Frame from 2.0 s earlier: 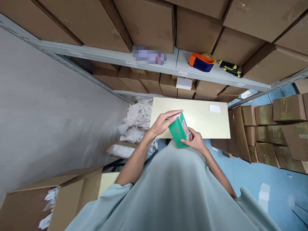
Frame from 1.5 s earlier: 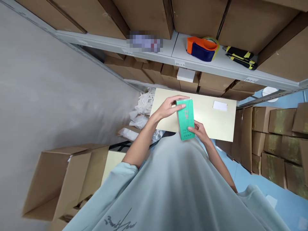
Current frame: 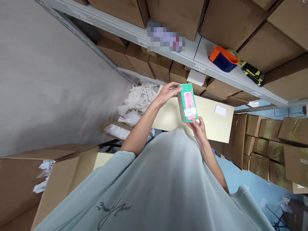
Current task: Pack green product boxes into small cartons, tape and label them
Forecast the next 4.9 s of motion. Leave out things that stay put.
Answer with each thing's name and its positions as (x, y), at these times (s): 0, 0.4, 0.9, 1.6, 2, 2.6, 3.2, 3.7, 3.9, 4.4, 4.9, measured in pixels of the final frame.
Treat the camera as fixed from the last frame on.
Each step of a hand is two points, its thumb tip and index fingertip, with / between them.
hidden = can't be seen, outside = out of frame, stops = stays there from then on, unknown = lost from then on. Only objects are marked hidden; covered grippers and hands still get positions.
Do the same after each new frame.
green product box: (188, 103) (183, 102) (183, 105) (191, 100) (189, 104) (193, 106) (196, 109) (193, 107) (196, 109) stops
left hand: (183, 89)/(180, 87) (181, 90)/(179, 87) (184, 88)/(183, 88) (189, 115)/(186, 109) (188, 120)/(181, 111) (186, 120)/(177, 115) (186, 121)/(182, 117) (188, 121)/(181, 111) (189, 123)/(183, 115) (186, 124)/(180, 113) (178, 115)/(173, 114)
right hand: (192, 119)/(194, 118) (186, 118)/(189, 116) (186, 120)/(185, 117) (192, 114)/(193, 110) (192, 92)/(195, 88) (198, 96)/(197, 90) (201, 100)/(200, 94) (196, 101)/(201, 92) (195, 100)/(200, 93) (196, 102)/(198, 95) (198, 104)/(201, 99)

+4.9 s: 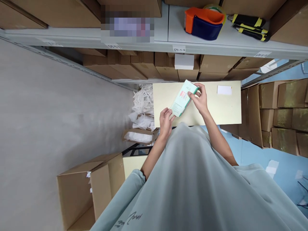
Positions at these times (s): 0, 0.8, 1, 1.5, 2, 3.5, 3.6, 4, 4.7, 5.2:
green product box: (183, 98) (171, 117) (172, 108) (163, 101) (157, 96) (160, 97) stops
small brown carton: hidden hidden hidden hidden hidden outside outside outside outside (169, 137)
left hand: (171, 109)/(168, 109) (161, 105)/(166, 107) (167, 114)/(169, 114) (159, 110)/(157, 110) (152, 107)/(150, 108) outside outside outside outside (144, 162)/(141, 157)
right hand: (187, 91)/(192, 83) (170, 129)/(167, 126) (163, 110)/(164, 99) (154, 92)/(160, 89) (156, 92)/(158, 85) unknown

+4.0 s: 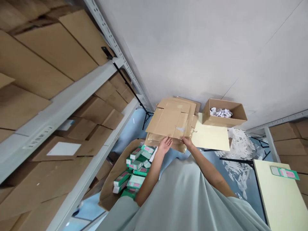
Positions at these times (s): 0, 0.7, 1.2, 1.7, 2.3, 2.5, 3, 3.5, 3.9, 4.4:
small brown carton: (171, 120) (230, 105) outside outside outside outside outside outside outside outside
left hand: (168, 137)/(167, 136) (213, 126)/(215, 121) (288, 169)/(287, 165) outside outside outside outside outside outside outside
right hand: (177, 134)/(182, 138) (268, 160)/(264, 157) outside outside outside outside outside outside outside outside

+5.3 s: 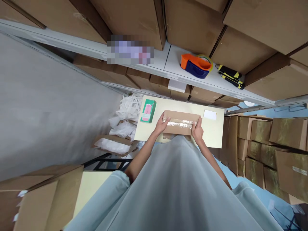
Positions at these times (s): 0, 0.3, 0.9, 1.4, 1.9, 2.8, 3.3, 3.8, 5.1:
small brown carton: (181, 124) (181, 124) (181, 131) (171, 137) (171, 137) (171, 137) (171, 137) (171, 137) (178, 123)
orange and blue tape dispenser: (196, 65) (196, 65) (196, 65) (192, 63) (186, 91) (173, 123) (179, 131) (181, 137) (186, 124)
left hand: (170, 117)/(167, 111) (169, 116)/(166, 111) (174, 113)/(178, 105) (194, 79)/(196, 65) (175, 110)/(176, 106) (150, 132)/(152, 120) (157, 146)/(159, 139) (157, 157)/(163, 154) (164, 119)/(163, 120)
right hand: (194, 122)/(200, 116) (194, 122)/(200, 116) (193, 112)/(196, 103) (197, 74)/(197, 66) (181, 106)/(181, 99) (169, 137)/(170, 128) (179, 142)/(177, 141) (181, 151)/(182, 147) (183, 131)/(192, 130)

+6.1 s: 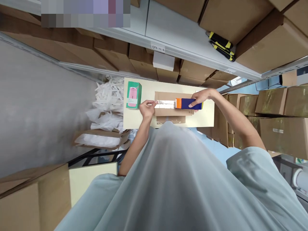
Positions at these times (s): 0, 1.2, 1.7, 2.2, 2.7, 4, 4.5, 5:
small brown carton: (172, 106) (174, 105) (173, 105) (173, 105) (172, 104) (169, 102) (169, 103) (172, 99)
orange and blue tape dispenser: (188, 104) (203, 103) (193, 37) (173, 20) (181, 27) stops
left hand: (157, 101)/(155, 102) (158, 101)/(155, 102) (194, 60)/(198, 42) (183, 59)/(183, 37) (157, 104)/(153, 99) (149, 117)/(151, 113) unknown
right hand: (188, 110)/(193, 108) (198, 109)/(199, 106) (196, 54)/(196, 49) (181, 33)/(180, 22) (182, 102)/(192, 98) (186, 117)/(185, 112) (189, 102)/(186, 104) (189, 111)/(188, 112)

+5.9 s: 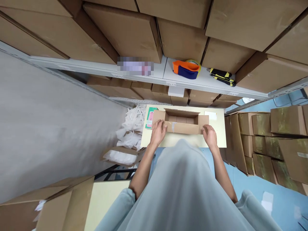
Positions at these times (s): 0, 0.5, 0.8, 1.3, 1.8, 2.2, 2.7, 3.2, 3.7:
small brown carton: (182, 122) (182, 125) (182, 132) (179, 150) (104, 227) outside outside stops
left hand: (165, 126)/(165, 121) (162, 131)/(159, 124) (167, 143)/(164, 133) (162, 167)/(158, 155) outside outside outside outside outside
right hand: (204, 129)/(203, 126) (204, 130)/(205, 129) (201, 134)/(201, 138) (199, 151)/(201, 155) (120, 213)/(129, 204) outside/(90, 229) outside/(49, 228) outside outside

